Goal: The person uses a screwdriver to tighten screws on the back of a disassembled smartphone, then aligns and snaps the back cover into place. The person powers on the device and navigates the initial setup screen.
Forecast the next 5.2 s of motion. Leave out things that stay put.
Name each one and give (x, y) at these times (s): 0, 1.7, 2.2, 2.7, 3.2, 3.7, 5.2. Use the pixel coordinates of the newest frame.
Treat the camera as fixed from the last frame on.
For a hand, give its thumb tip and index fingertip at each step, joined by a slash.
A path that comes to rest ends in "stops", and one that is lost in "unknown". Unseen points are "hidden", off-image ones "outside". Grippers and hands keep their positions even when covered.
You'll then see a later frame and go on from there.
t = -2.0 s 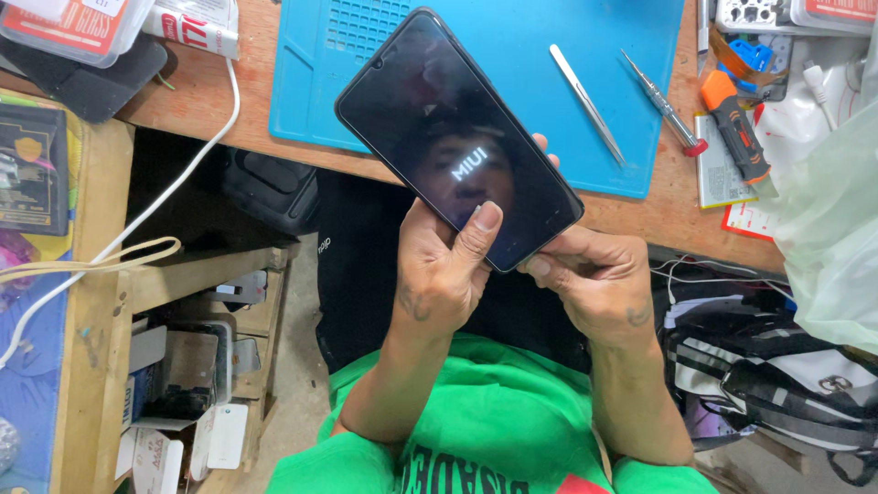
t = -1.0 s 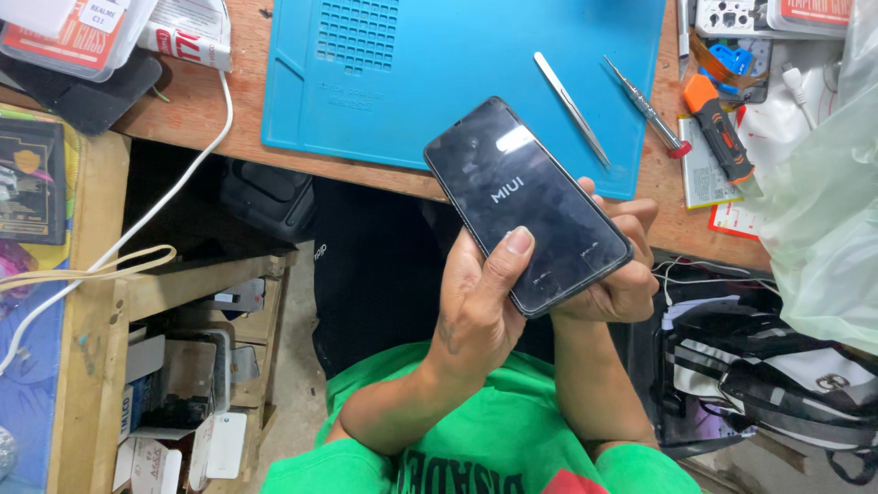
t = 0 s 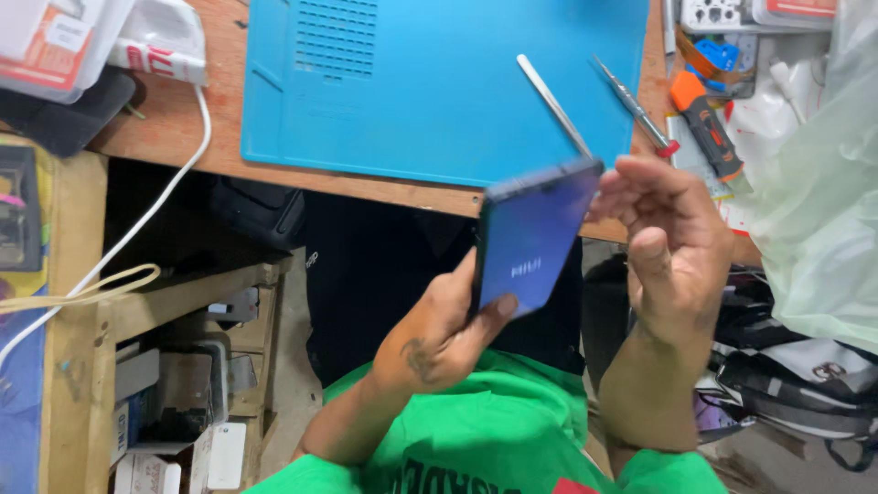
black smartphone: (535, 240) (413, 167) (399, 156) (395, 161) (390, 145) (406, 142) (407, 161)
left hand: (507, 299)/(520, 257) (455, 194)/(456, 152) (451, 200)/(456, 150) (445, 209)/(454, 159) (444, 200)/(458, 149) (468, 207)/(476, 155) (437, 206)/(464, 161)
right hand: (639, 252)/(611, 185) (664, 71)/(639, 89) outside outside outside (532, 227)/(537, 232) (525, 251)/(520, 233)

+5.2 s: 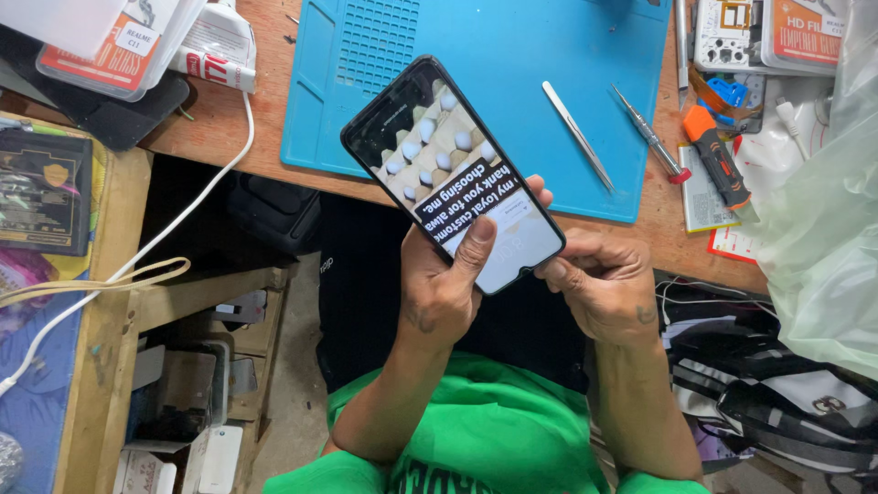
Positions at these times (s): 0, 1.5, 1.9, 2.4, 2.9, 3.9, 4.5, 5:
black smartphone: (453, 176) (488, 202) (457, 185) (448, 189) (448, 192) (447, 153) (465, 163) (453, 167)
left hand: (486, 218)/(510, 179) (528, 246)/(543, 213) (496, 230)/(504, 196) (471, 228)/(491, 195) (471, 229)/(481, 190) (488, 218)/(492, 181) (506, 228)/(509, 185) (509, 225)/(510, 172)
right hand: (553, 268)/(549, 250) (552, 271)/(552, 273) (665, 100)/(645, 122) unknown

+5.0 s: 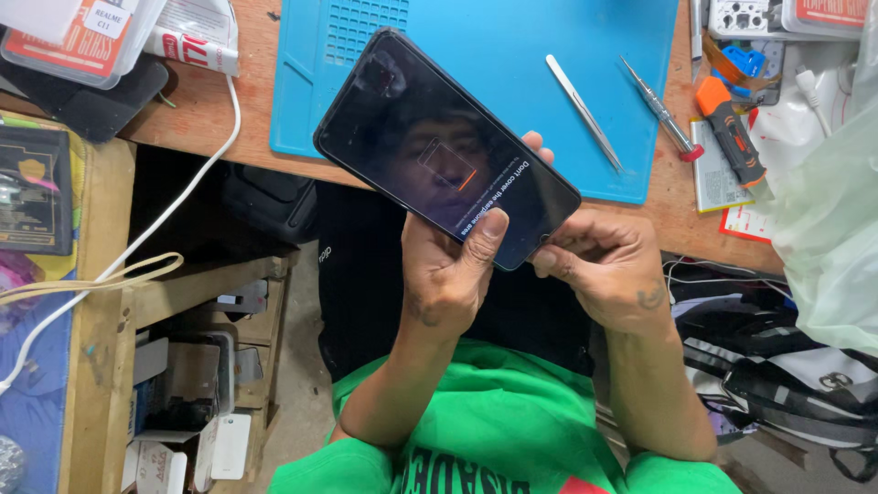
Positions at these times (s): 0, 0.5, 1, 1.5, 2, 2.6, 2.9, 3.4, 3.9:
black smartphone: (447, 150) (462, 160) (528, 202) (459, 169) (540, 213) (552, 253) (566, 253) (566, 254) (549, 240)
left hand: (506, 212)/(507, 154) (501, 211)/(504, 147) (529, 231)/(548, 178) (506, 230)/(503, 175) (413, 292)/(498, 228) (522, 276)/(540, 237) (509, 275)/(529, 221) (507, 278)/(521, 223) (499, 271)/(522, 226)
right hand: (539, 255)/(543, 240) (535, 265)/(543, 232) (558, 265)/(583, 247) (554, 262)/(551, 243) (644, 208)/(630, 190) (648, 210)/(568, 174) (641, 215)/(576, 158) (638, 220)/(572, 169) (639, 229)/(542, 176)

